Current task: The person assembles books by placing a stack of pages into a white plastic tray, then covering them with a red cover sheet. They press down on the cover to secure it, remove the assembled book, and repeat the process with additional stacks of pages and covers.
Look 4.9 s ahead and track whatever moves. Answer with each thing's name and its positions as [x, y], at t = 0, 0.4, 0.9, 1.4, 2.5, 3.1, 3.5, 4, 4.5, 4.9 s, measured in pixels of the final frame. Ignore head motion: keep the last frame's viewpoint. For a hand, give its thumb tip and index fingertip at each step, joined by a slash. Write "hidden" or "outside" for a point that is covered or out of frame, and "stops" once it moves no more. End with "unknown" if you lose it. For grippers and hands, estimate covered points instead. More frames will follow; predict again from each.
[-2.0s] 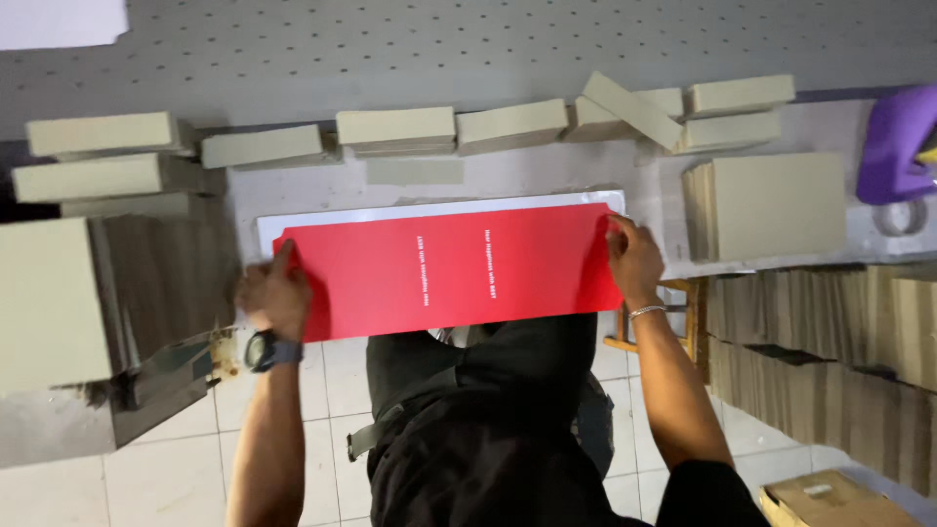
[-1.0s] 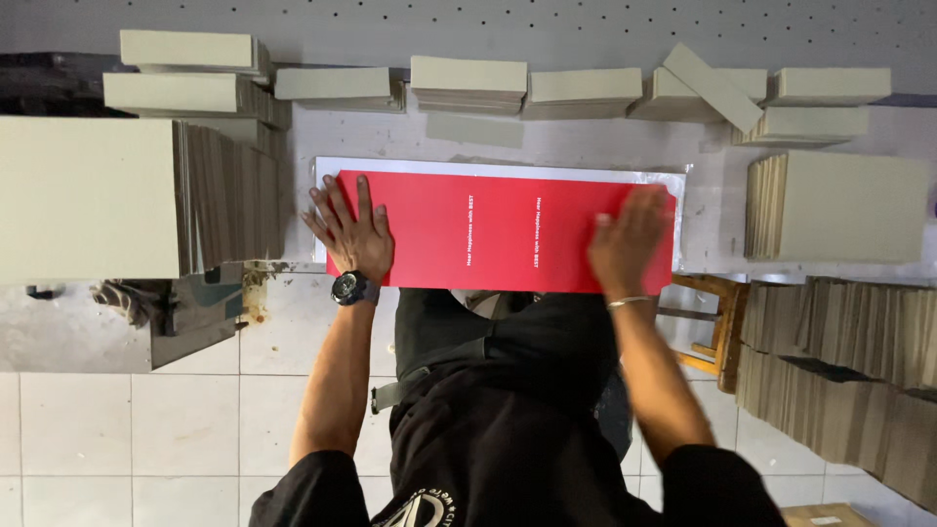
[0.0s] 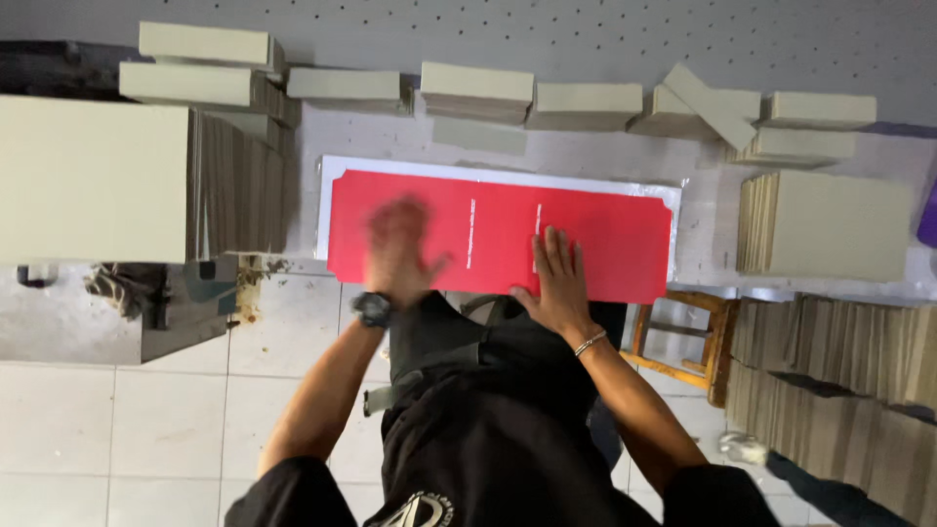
red cover sheet with white back: [499, 236] [499, 236] [506, 242] [514, 225] [906, 58] stops
narrow grey cardboard strip: [710, 107] [710, 107] [710, 107] [710, 107] [710, 107] [697, 86] [679, 124] [516, 237] [516, 230] [519, 226]
narrow grey cardboard strip: [589, 98] [589, 98] [589, 98] [589, 98] [589, 98] [604, 80] [569, 131] [488, 236] [489, 229] [492, 224]
left hand: [455, 265]/[430, 215] [475, 282]/[506, 252] [475, 279]/[508, 259] [481, 248]/[494, 226] outside [592, 109]/[600, 68] [555, 184]/[536, 158] [495, 276]/[471, 243] [488, 291]/[487, 227] [485, 272]/[493, 224]
right hand: [505, 295]/[528, 241] [540, 294]/[537, 260] [526, 289]/[525, 263] [553, 264]/[547, 243] outside [688, 123]/[711, 87] [658, 175]/[707, 134] [501, 267]/[515, 242] [503, 251]/[510, 217] [520, 232]/[531, 199]

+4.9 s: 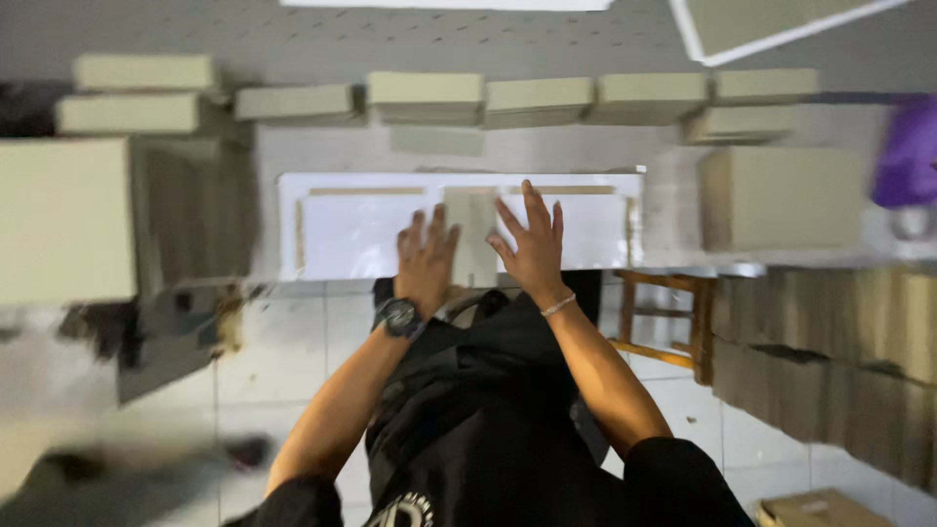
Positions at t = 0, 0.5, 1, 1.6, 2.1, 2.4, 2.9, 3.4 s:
grey cardboard panel: [796, 198] [794, 201] [717, 238] [568, 255] [563, 242] stops
grey cardboard panel: [66, 221] [66, 221] [87, 218] [155, 265] [354, 258] [368, 254] [372, 243] [380, 239]
left hand: [458, 285]/[461, 236] [363, 248]/[316, 171] [88, 298]/[53, 250] [186, 313]/[209, 299] [377, 311]/[405, 286] [396, 304]/[421, 286] [404, 289]/[428, 271] [422, 280]/[415, 251]
right hand: [488, 243]/[496, 208] [722, 261]/[779, 219] [709, 270]/[699, 251] [557, 294]/[531, 286] [545, 281]/[532, 266] [482, 286]/[477, 257] [428, 259]/[433, 225] [535, 128]/[570, 85]

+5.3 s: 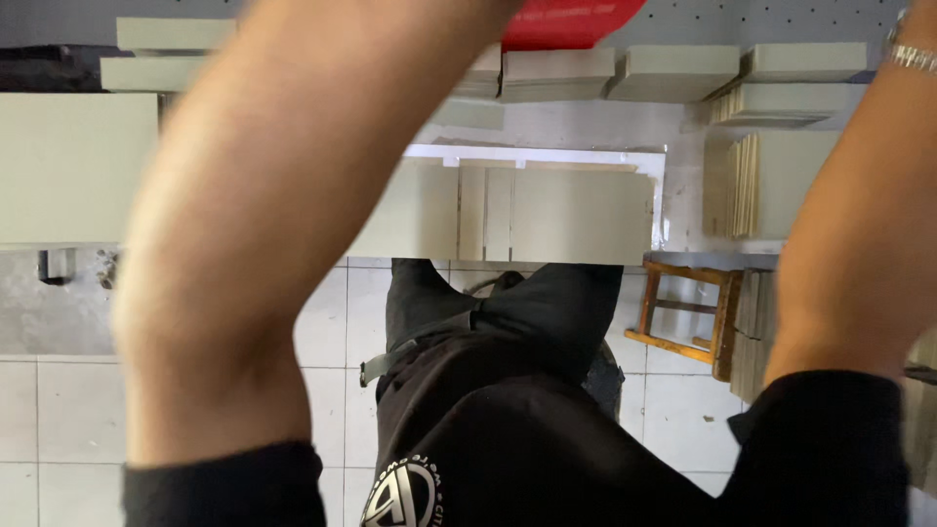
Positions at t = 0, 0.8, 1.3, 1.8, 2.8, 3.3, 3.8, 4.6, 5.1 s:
red cover sheet with white back: hidden [537, 88] [509, 234] [493, 235] [492, 229] [481, 226] stops

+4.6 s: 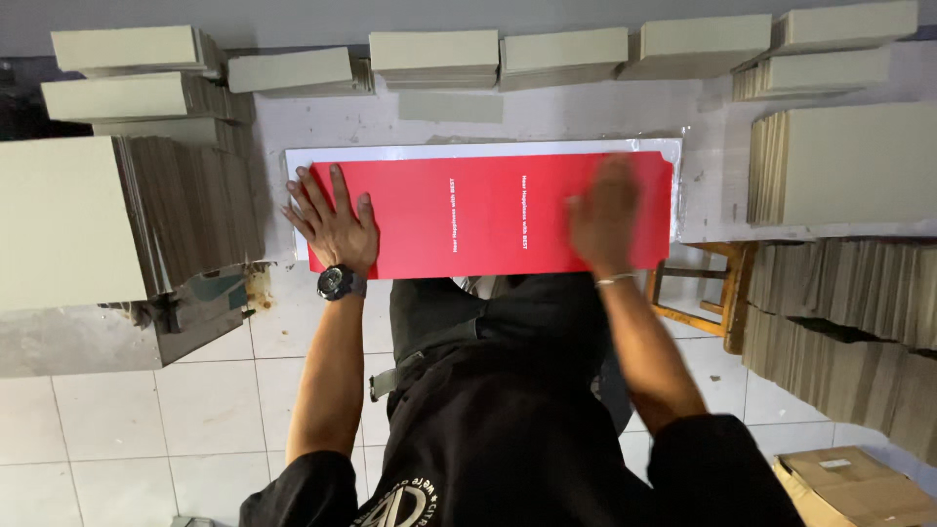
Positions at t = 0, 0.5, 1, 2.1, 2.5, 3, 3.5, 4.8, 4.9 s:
red cover sheet with white back: [489, 215] [489, 215] [489, 215] [489, 215] [490, 204] [514, 96] outside stops
narrow grey cardboard strip: hidden hidden hidden hidden hidden [528, 121] outside stops
narrow grey cardboard strip: hidden hidden hidden hidden hidden [506, 122] outside stops
grey cardboard panel: hidden hidden hidden hidden hidden [662, 126] outside stops
grey cardboard panel: hidden hidden hidden hidden hidden [343, 145] outside stops
left hand: [367, 201]/[335, 172] [368, 201]/[335, 171] [397, 204]/[379, 168] [369, 271]/[390, 236] [352, 270]/[379, 240] [259, 135]/[266, 105] unknown
right hand: [569, 201]/[600, 164] [448, 215]/[472, 171] [439, 217]/[464, 170] [605, 259]/[589, 224] [628, 256]/[614, 226] [762, 134]/[768, 90] outside [778, 235]/[807, 216] [793, 231]/[824, 218]

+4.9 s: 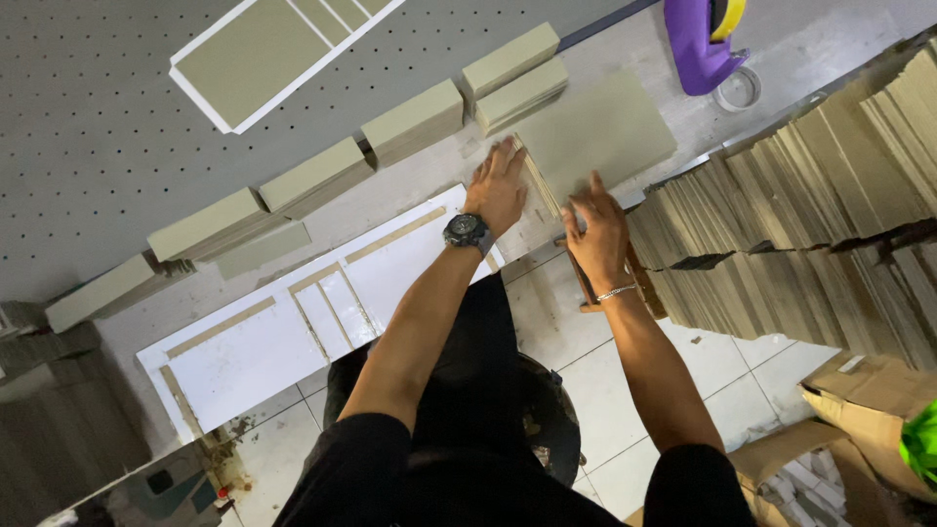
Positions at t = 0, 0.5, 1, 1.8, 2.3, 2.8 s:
grey cardboard panel: [597, 138] [594, 134] [590, 145] [595, 144] [599, 140] [430, 286]
left hand: [532, 193]/[534, 142] [547, 146]/[519, 118] [519, 162]/[517, 161] [532, 161]/[521, 163] [550, 127]/[543, 124] [340, 277]/[356, 263]
right hand: [558, 211]/[570, 191] [546, 215]/[580, 173] [564, 235]/[581, 201] [572, 211]/[589, 212] [609, 204]/[623, 216] [510, 284]/[533, 256]

